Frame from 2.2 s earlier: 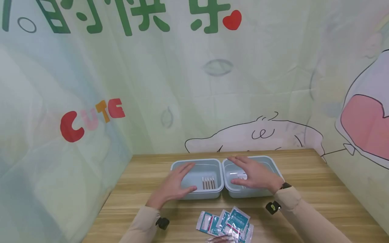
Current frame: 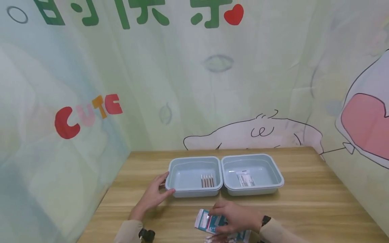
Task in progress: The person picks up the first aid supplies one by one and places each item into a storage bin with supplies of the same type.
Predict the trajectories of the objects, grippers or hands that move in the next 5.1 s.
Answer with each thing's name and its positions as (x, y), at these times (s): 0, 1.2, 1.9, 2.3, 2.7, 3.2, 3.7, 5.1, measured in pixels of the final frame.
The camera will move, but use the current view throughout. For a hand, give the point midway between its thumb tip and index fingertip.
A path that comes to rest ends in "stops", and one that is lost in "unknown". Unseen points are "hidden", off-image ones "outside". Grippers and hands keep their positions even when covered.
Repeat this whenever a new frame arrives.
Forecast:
clear pack of brown iodine swabs: (218, 237) hidden hidden (215, 231) (215, 219) (213, 206) (210, 199) (208, 184)
right hand: (204, 220) (204, 235) (205, 232) (204, 228) (204, 215) (202, 204) (200, 197) (197, 181)

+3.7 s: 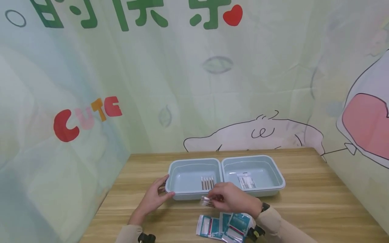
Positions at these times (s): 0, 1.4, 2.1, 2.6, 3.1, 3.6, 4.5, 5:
clear pack of brown iodine swabs: (211, 202) (209, 186) (207, 181) (206, 180) (206, 179) (206, 179) (202, 187) (202, 187)
right hand: (201, 200) (198, 183) (197, 179) (197, 177) stops

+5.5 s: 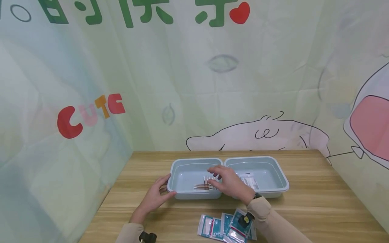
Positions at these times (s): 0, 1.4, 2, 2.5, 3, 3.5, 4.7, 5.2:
right hand: (200, 175) (202, 189) (203, 197) (203, 209) (202, 217) (201, 223) (202, 236) (204, 240)

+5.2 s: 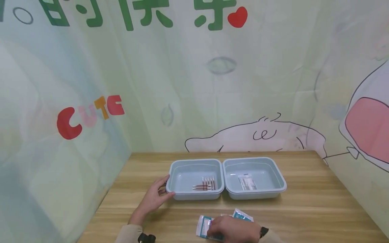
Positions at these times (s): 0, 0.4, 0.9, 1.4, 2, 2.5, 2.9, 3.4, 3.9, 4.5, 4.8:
clear pack of brown iodine swabs: hidden hidden hidden hidden hidden hidden hidden hidden hidden (210, 231) (206, 219)
teal and white wipe packet: (240, 220) (238, 219) (234, 216) stops
right hand: (202, 240) outside outside outside outside outside outside outside outside (200, 232) (198, 219)

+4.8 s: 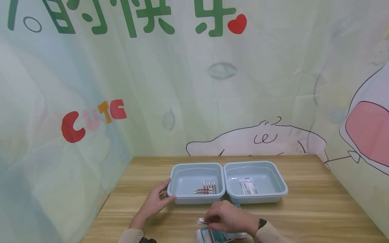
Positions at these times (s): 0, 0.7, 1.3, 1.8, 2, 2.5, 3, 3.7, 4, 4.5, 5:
clear pack of brown iodine swabs: (207, 222) (207, 203) (206, 192) (206, 188) (205, 187) (206, 185) (205, 183) (196, 192) stops
right hand: (199, 223) (197, 204) (195, 193) (193, 189) (193, 188) (194, 186) (193, 184) (193, 183) (195, 182) (202, 177) (214, 171)

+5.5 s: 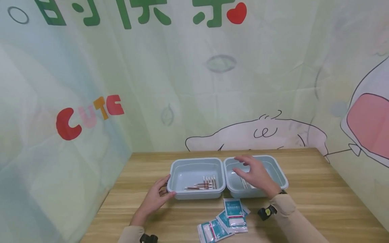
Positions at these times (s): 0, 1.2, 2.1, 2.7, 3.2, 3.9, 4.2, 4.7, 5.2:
left hand: (167, 182) (167, 182) (167, 182) (167, 182) (167, 182) (167, 182) (166, 182) (170, 181) (179, 185)
right hand: (226, 163) (250, 164) (265, 166) (272, 171) stops

